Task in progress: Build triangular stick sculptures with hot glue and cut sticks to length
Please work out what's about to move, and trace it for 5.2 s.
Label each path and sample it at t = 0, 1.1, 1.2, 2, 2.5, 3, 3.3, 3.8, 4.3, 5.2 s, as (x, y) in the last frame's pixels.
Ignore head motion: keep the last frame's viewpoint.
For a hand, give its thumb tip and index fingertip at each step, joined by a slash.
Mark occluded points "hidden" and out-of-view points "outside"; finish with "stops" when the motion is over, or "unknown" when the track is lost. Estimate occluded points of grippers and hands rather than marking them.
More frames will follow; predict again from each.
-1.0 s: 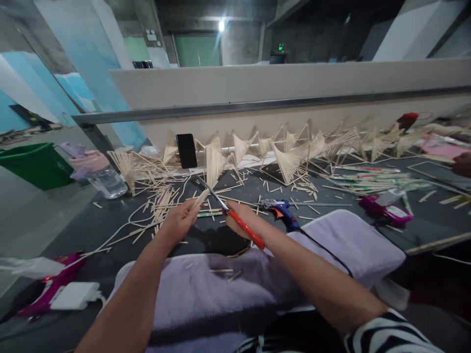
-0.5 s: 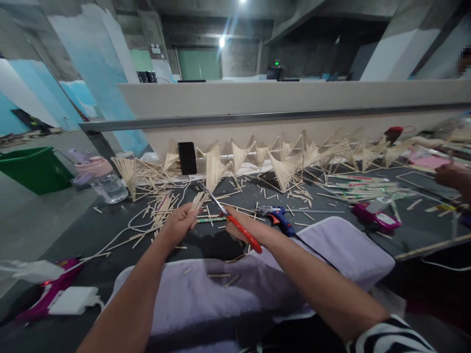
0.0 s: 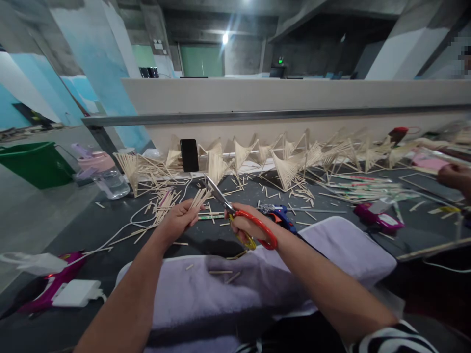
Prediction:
scissors with red and yellow handles: (240, 216) (240, 215) (241, 212) (235, 236) stops
bundle of wooden sticks: (197, 203) (193, 202) (186, 199) (180, 204) (185, 204) (184, 207) stops
left hand: (200, 209)/(204, 211) (196, 208)/(201, 212) (190, 204)/(194, 207) (186, 197)/(186, 195) (189, 198)/(190, 197) stops
right hand: (235, 226)/(225, 219) (237, 221)/(228, 216) (240, 216)/(231, 213) (194, 244)/(200, 235) (197, 237)/(200, 243) (196, 237)/(200, 245) (196, 239)/(198, 245) (198, 239)/(202, 246) (198, 239)/(204, 242) (198, 240)/(206, 242)

